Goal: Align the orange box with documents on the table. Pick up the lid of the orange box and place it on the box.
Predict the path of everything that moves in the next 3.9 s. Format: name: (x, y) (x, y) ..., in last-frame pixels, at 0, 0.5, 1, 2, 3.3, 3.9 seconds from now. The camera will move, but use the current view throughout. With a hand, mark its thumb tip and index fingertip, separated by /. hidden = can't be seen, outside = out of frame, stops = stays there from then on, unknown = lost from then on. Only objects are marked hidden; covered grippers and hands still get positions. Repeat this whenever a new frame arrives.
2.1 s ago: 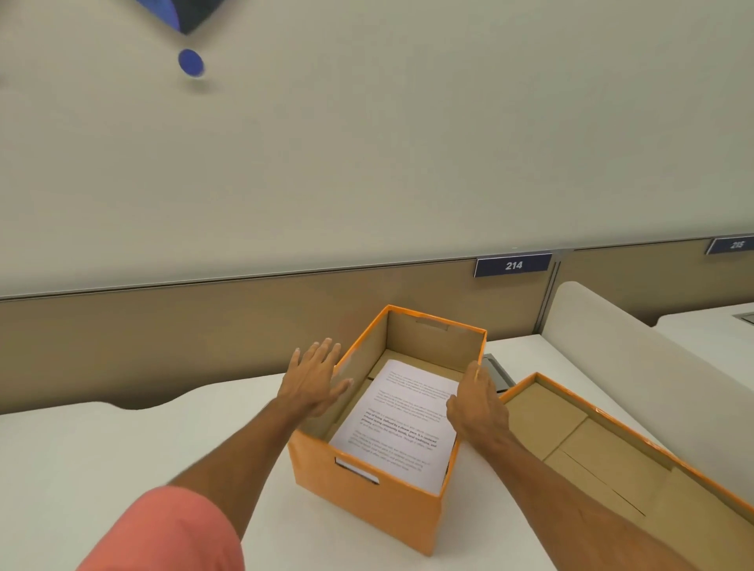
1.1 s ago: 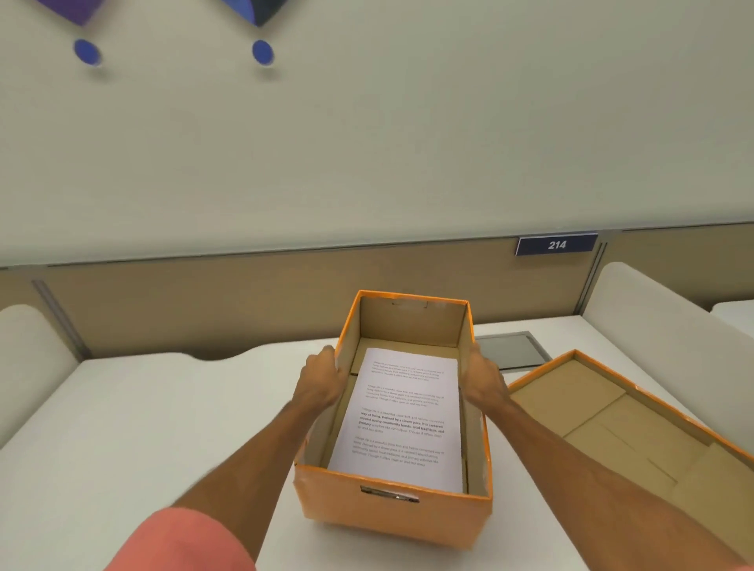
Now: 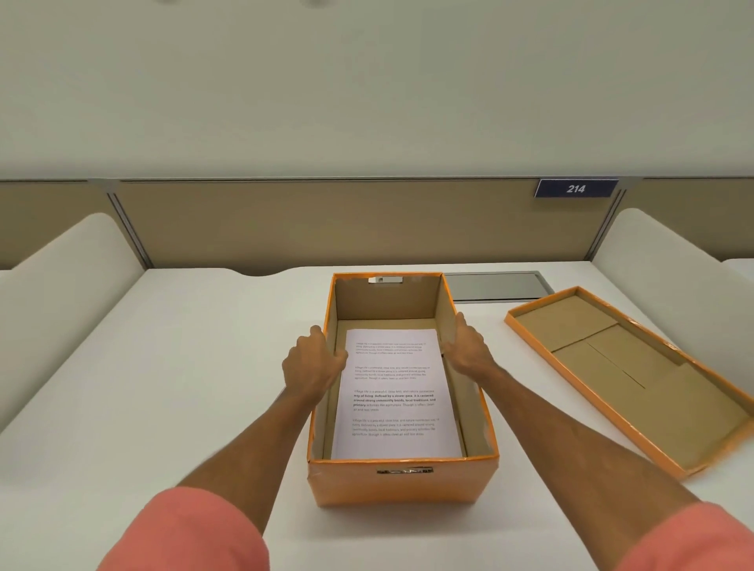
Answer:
orange cardboard box with documents: (397, 391) (395, 373) stops
orange box lid: (630, 371) (630, 371) (630, 371) (612, 387) (503, 271) (446, 177)
left hand: (343, 346)/(319, 337) (437, 312)/(411, 281) (579, 332)/(550, 306) (576, 374)/(544, 343) (408, 220)/(404, 212) (390, 186)/(386, 191)
right hand: (443, 343)/(462, 312) (486, 314)/(509, 291) (602, 321)/(626, 304) (639, 346)/(662, 341) (413, 214)/(395, 234) (442, 88)/(449, 101)

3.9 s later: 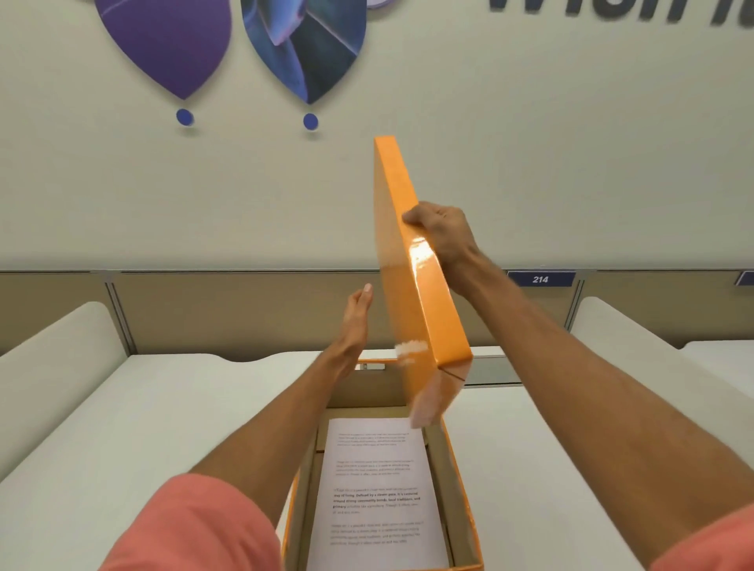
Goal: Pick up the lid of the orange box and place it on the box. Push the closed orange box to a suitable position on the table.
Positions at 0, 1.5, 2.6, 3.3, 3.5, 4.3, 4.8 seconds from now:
orange box lid: (415, 283) (372, 427) (377, 448) (379, 467) (382, 470) stops
left hand: (368, 288)/(366, 289) (326, 390)/(304, 392) (336, 414)/(307, 410) (330, 443)/(302, 442) (331, 451)/(302, 449) (349, 422)/(314, 389) (364, 416)/(326, 385)
right hand: (407, 218)/(412, 229) (419, 383)/(420, 385) (431, 404)/(433, 405) (431, 438)/(452, 433) (431, 445)/(453, 439) (416, 421)/(438, 396) (401, 407)/(422, 383)

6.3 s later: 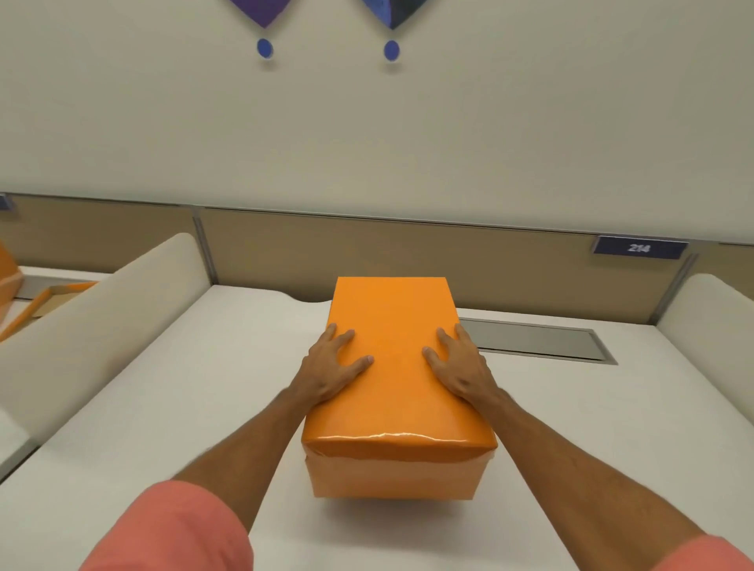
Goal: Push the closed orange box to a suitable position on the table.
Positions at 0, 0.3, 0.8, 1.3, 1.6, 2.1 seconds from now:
orange cardboard box with documents: (396, 453) (338, 426) (241, 386) (188, 368) (184, 367) (182, 357)
orange box lid: (395, 365) (337, 348) (251, 320) (208, 311) (206, 307) (204, 300)
left hand: (367, 356)/(345, 327) (311, 340)/(291, 316) (224, 309)/(216, 291) (182, 302)/(185, 285) (182, 296)/(184, 280) (179, 290)/(181, 275)
right hand: (421, 347)/(438, 327) (363, 329)/(380, 312) (273, 305)/(298, 293) (227, 296)/(255, 286) (217, 295)/(248, 284) (211, 289)/(246, 277)

